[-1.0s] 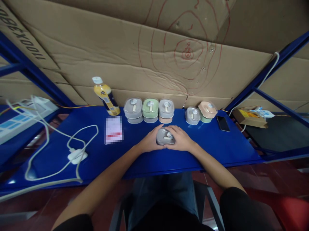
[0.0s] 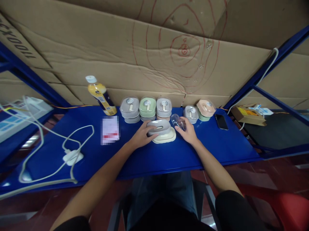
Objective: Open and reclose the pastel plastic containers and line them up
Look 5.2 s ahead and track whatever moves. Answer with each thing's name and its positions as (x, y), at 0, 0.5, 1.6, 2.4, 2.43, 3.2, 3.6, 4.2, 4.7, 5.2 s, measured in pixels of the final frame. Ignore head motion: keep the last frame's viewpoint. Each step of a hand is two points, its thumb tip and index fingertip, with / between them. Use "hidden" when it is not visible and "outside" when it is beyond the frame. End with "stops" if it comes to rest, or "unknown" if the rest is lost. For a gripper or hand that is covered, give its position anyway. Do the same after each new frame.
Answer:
gray plastic container: (158, 127) (164, 134) (177, 116) (177, 113) stops
gray plastic container: (164, 107) (164, 107) (164, 107) (163, 107) (164, 107) (164, 135) (164, 133) (157, 124) (164, 132) (163, 133)
clear plastic lid: (178, 123) (164, 132) (178, 114) hidden hidden (177, 112) stops
clear plastic lid: (164, 105) (164, 105) (164, 105) (164, 105) (164, 105) (164, 134) (165, 131) (178, 122) (165, 131) (164, 132)
left hand: (158, 135)/(157, 128) (164, 145)/(159, 121) (161, 137)/(161, 125) (161, 138)/(162, 127) (161, 138)/(162, 126) (162, 146)/(159, 123) (163, 145)/(159, 121) (158, 132)/(157, 125) (164, 145)/(158, 121) (163, 145)/(158, 122)
right hand: (175, 127)/(179, 118) (164, 144)/(160, 126) (183, 124)/(187, 117) (160, 113)/(170, 105) (161, 112)/(170, 105) (171, 147)/(165, 126) (165, 139)/(166, 122) (174, 128)/(177, 118) (165, 144)/(162, 125) (162, 145)/(160, 125)

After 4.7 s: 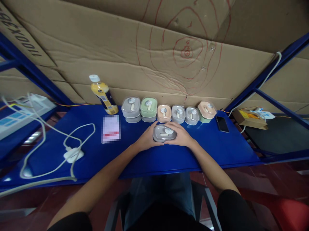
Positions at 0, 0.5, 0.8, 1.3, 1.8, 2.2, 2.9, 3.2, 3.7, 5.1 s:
gray plastic container: (165, 133) (164, 134) (163, 133) (175, 128) (194, 110) stops
peach plastic container: (164, 114) (164, 114) (164, 114) (164, 114) (164, 114) (164, 114) (163, 132) (164, 136) (162, 127) (164, 135)
clear plastic lid: (165, 132) (164, 132) (164, 132) (175, 126) (194, 109) stops
clear plastic lid: (164, 112) (164, 112) (164, 112) (164, 112) (164, 112) (164, 112) (164, 131) (165, 133) (181, 124) (165, 133)
left hand: (164, 146)/(159, 121) (163, 146)/(158, 122) (163, 145)/(159, 122) (162, 140)/(158, 120) (161, 139)/(160, 123) (161, 138)/(160, 123) (164, 146)/(159, 122) (162, 148)/(160, 122) (159, 135)/(161, 131) (162, 143)/(161, 124)
right hand: (165, 144)/(163, 125) (162, 145)/(160, 126) (162, 145)/(160, 125) (174, 137)/(178, 119) (189, 112)/(204, 109) (167, 120)/(171, 108) (162, 142)/(167, 125) (165, 144)/(164, 124) (176, 129)/(178, 119) (165, 149)/(165, 128)

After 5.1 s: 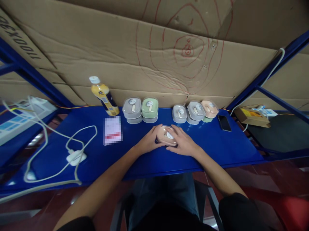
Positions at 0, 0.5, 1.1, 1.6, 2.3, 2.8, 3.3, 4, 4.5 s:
peach plastic container: (167, 135) (166, 123) (165, 114) stops
green plastic container: (150, 107) (150, 107) (149, 108) (155, 110) (166, 135) (166, 134) (160, 126) (168, 135) (167, 136)
clear plastic lid: (167, 134) (166, 122) (166, 112) stops
clear plastic lid: (150, 105) (150, 105) (149, 106) (155, 108) (166, 134) (181, 123) (182, 120) (168, 134) (168, 135)
left hand: (164, 143)/(163, 125) (160, 134)/(161, 126) (161, 135)/(163, 131) (160, 132)/(160, 132) (165, 143)/(161, 124) (164, 145)/(167, 132) (159, 134)/(159, 127) (166, 146)/(162, 123) (166, 147)/(163, 124)
right hand: (167, 149)/(167, 128) (169, 133)/(170, 121) (151, 122)/(149, 104) (160, 118)/(158, 107) (171, 149)/(167, 126) (179, 128)/(178, 118) (181, 126)/(181, 115) (169, 145)/(165, 127) (168, 147)/(165, 127)

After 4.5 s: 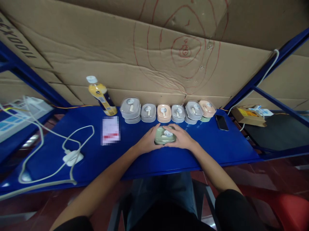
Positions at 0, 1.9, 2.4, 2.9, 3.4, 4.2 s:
green plastic container: (165, 135) (178, 108) stops
gray plastic container: (148, 113) (148, 113) (148, 113) (149, 124) (156, 133) (158, 129)
clear plastic lid: (166, 134) (178, 106) stops
clear plastic lid: (148, 111) (148, 111) (148, 111) (149, 122) (156, 132) (178, 126)
right hand: (165, 147)/(162, 127) (172, 110)/(181, 103) (154, 118)/(158, 106) (145, 138)/(148, 126) (156, 144)/(153, 125) (176, 134)/(176, 120)

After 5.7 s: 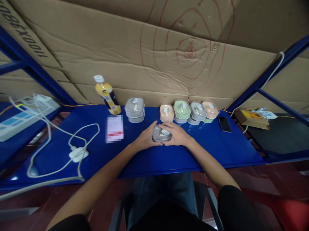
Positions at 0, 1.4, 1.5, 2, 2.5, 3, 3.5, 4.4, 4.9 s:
gray plastic container: (162, 133) (152, 115) (153, 112) stops
gray plastic container: (135, 107) (135, 107) (135, 107) (137, 104) (165, 136) (167, 135) (158, 128) (167, 136) (161, 120)
clear plastic lid: (162, 132) (152, 113) (152, 110) stops
clear plastic lid: (135, 105) (135, 105) (135, 105) (137, 102) (165, 135) (181, 122) (181, 123) (167, 135) (161, 118)
left hand: (162, 145)/(157, 121) (153, 123)/(147, 115) (152, 120)/(148, 113) (144, 113)/(132, 100) (164, 147)/(164, 123) (163, 144)/(167, 135) (157, 136)/(158, 124) (167, 146)/(165, 126) (162, 129)/(152, 113)
right hand: (162, 144)/(157, 126) (162, 134)/(161, 126) (162, 134)/(161, 126) (165, 130)/(164, 124) (163, 150)/(162, 126) (177, 129)/(179, 116) (176, 129)/(178, 117) (165, 148)/(163, 128) (180, 127)/(179, 117)

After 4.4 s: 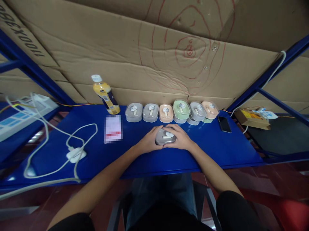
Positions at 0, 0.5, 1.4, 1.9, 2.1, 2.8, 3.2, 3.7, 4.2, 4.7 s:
gray plastic container: (166, 137) (160, 120) (168, 107) stops
gray plastic container: (134, 112) (134, 112) (134, 112) (135, 111) (133, 109) (164, 139) (165, 135) (156, 124) (163, 133) (167, 137)
clear plastic lid: (166, 135) (160, 118) (168, 106) stops
clear plastic lid: (134, 110) (134, 110) (134, 110) (135, 109) (133, 107) (165, 137) (181, 126) (181, 125) (180, 127) (168, 135)
left hand: (166, 147)/(164, 126) (161, 129)/(151, 113) (161, 108)/(153, 102) (142, 116)/(129, 108) (140, 115)/(127, 106) (163, 150)/(164, 126) (162, 144)/(167, 135) (154, 133)/(155, 126) (161, 142)/(161, 126) (167, 148)/(163, 124)
right hand: (164, 149)/(162, 129) (179, 127)/(178, 117) (182, 122)/(178, 121) (181, 122)/(178, 124) (182, 122)/(179, 125) (162, 151)/(163, 128) (178, 133)/(179, 121) (177, 132)/(180, 120) (175, 136)/(177, 120) (165, 148)/(163, 128)

